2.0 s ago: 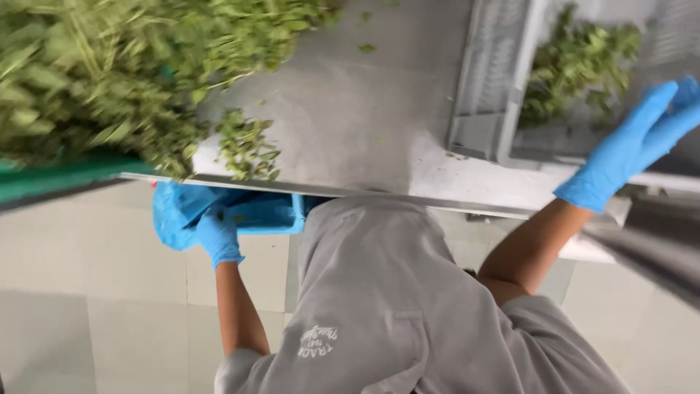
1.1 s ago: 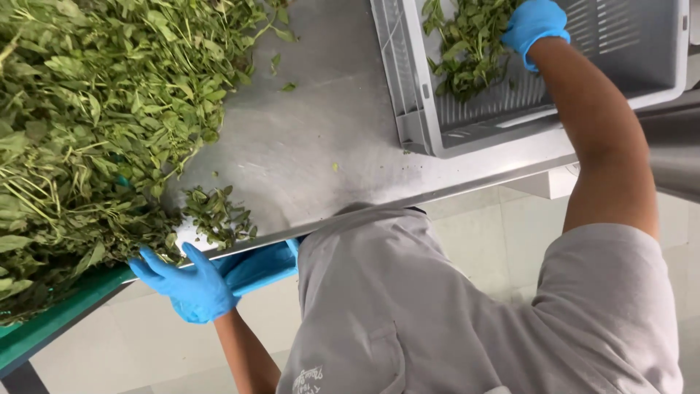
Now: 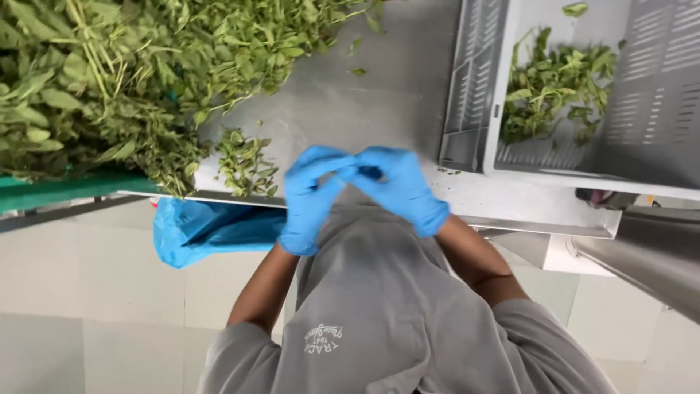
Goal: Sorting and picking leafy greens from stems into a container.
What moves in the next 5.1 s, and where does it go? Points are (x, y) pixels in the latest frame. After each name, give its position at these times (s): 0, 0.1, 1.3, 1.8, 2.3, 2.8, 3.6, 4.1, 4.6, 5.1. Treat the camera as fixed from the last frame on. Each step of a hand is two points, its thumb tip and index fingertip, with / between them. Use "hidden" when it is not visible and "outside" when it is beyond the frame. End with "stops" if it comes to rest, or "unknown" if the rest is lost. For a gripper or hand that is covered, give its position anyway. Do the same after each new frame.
long leafy green sprig: hidden hidden outside outside (367, 114) (365, 131) hidden hidden hidden hidden
short leafy stem piece: hidden hidden hidden hidden hidden hidden (355, 195) (370, 183) (377, 176) (407, 173)
left hand: (350, 171)/(349, 154) (286, 192)/(284, 180) (210, 167)/(179, 170) (242, 142)/(222, 132) (365, 125)/(371, 114) (365, 139)/(366, 130) (353, 150)/(348, 136) (363, 168)/(365, 167) (381, 178)/(379, 172) (364, 182)/(362, 174)
right hand: (346, 175)/(349, 166) (332, 182)/(327, 158) outside (382, 13)/(383, 13) (369, 141)/(363, 137) (364, 158)/(361, 147) (562, 132)/(556, 139) (471, 177)/(480, 160) (386, 179)/(385, 168) (401, 176)/(394, 173)

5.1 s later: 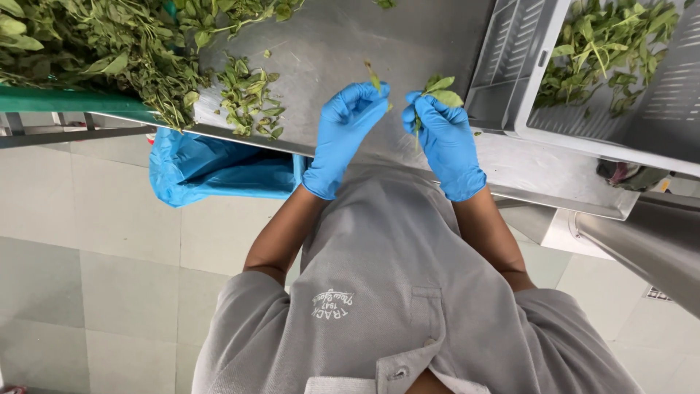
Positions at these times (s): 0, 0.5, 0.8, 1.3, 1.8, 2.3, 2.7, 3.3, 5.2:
short leafy stem piece: (435, 95) (497, 87) outside hidden hidden hidden hidden hidden hidden
loose heap of leafy greens: (241, 13) (241, 13) (241, 13) (241, 13) (241, 13) outside outside outside outside
left hand: (383, 107)/(382, 96) (247, 152)/(242, 152) (235, 153)/(199, 145) outside outside outside outside outside unknown
right hand: (425, 104)/(418, 99) (474, 104)/(470, 96) (648, 75)/(626, 79) (616, 15)/outside outside outside outside outside outside

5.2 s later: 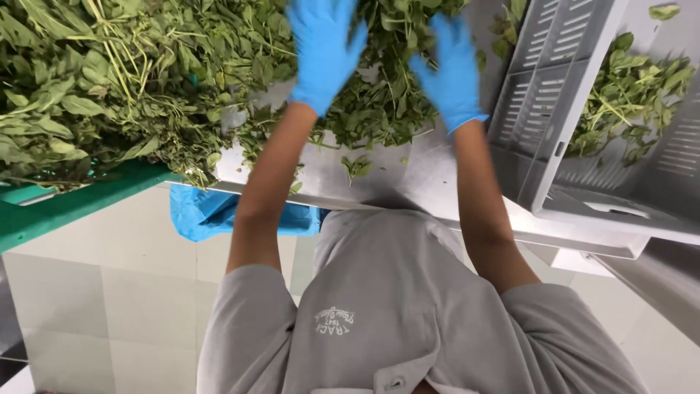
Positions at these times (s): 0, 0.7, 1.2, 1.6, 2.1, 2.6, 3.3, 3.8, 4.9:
loose heap of leafy greens: (383, 71) (387, 54) (413, 38) (366, 154) stops
bushy green sprig: hidden hidden hidden (371, 13) (380, 25) (391, 44) (389, 110) (391, 126) (404, 162)
right hand: (418, 59)/(436, 18) (407, 26)/outside (467, 76)/(456, 36) (430, 101)/(421, 84) (406, 120)/(411, 103) (394, 80)/(377, 82) (390, 149)/(390, 142) (388, 144)/(392, 127) (399, 158)/(412, 120)

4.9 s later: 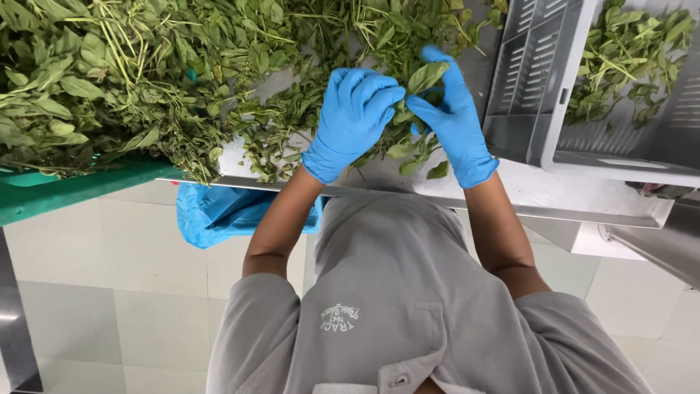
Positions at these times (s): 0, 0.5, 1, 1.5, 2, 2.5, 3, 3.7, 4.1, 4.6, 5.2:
bushy green sprig: (416, 104) (402, 120) (390, 168) (387, 116) (408, 137) (479, 151) (477, 97) (646, 85) hidden hidden hidden
wilted leaf trimmings: hidden hidden hidden hidden hidden (402, 180) (449, 157) (464, 153) stops
thin branching green sprig: hidden hidden hidden hidden hidden hidden hidden hidden (366, 90) (376, 84) (470, 108)
left hand: (391, 107)/(399, 91) (385, 103)/(394, 94) (378, 161)/(381, 157) (340, 122)/(344, 114) (395, 151)/(389, 144) (416, 179)/(418, 177) (429, 155)/(433, 141) (364, 83)/(361, 69) (382, 105)/(364, 97) (363, 84)/(361, 78) (380, 106)/(381, 104)
right hand: (410, 102)/(421, 61) (404, 113)/(407, 100) (409, 168)/(406, 161) (402, 129)/(403, 119) (411, 154)/(417, 145) (476, 157)/(478, 151) (474, 113)/(487, 74) (622, 79)/(661, 67) (518, 88)/(549, 59) (403, 108)/(415, 90) (480, 74)/(461, 74)

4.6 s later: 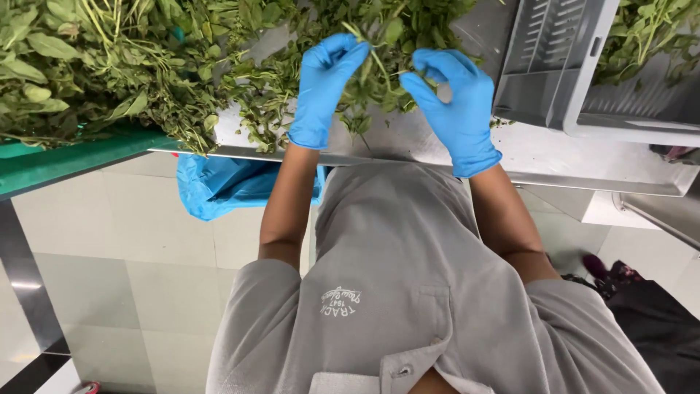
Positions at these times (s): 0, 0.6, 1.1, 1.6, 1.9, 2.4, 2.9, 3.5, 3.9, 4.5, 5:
loose heap of leafy greens: (377, 49) (377, 49) (377, 49) (377, 49) (377, 56) (374, 24) stops
thin branching green sprig: (377, 53) (479, 77) (522, 87) hidden hidden hidden hidden hidden hidden hidden hidden
left hand: (363, 53)/(361, 46) (381, 78)/(382, 75) (427, 127)/(425, 100) (385, 108)/(383, 82) (339, 83)/(345, 54) (387, 116)/(384, 102) (350, 107)/(349, 93) (394, 87)/(379, 69) (397, 71)/(395, 62) (382, 84)/(384, 79) (386, 73)/(395, 68)
right hand: (406, 79)/(419, 58) (492, 38)/(471, 38) (566, 73)/(569, 61) (465, 95)/(486, 70) (424, 93)/(421, 84) (669, 87)/(665, 81) (407, 99)/(411, 90) (689, 84)/(692, 84) (424, 96)/(438, 66) (399, 91)/(398, 57) (473, 79)/(497, 36)

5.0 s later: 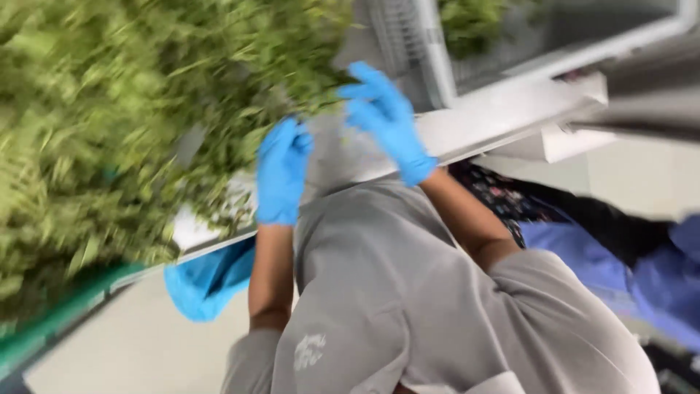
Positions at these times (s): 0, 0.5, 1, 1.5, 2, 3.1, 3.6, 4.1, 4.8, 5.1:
small green leaf cluster: (281, 178) (281, 178) (281, 178) (281, 178) (255, 177) hidden hidden hidden hidden hidden
left hand: (287, 126)/(294, 118) (311, 138)/(315, 128) (281, 166)/(271, 156) (268, 161)/(256, 156) (227, 172)/(216, 167) (242, 174)/(236, 173) (215, 179)/(208, 180) unknown
right hand: (353, 105)/(356, 65) (313, 148)/(310, 121) (412, 147)/(411, 131) (396, 155)/(395, 140) (286, 180)/(274, 166) unknown

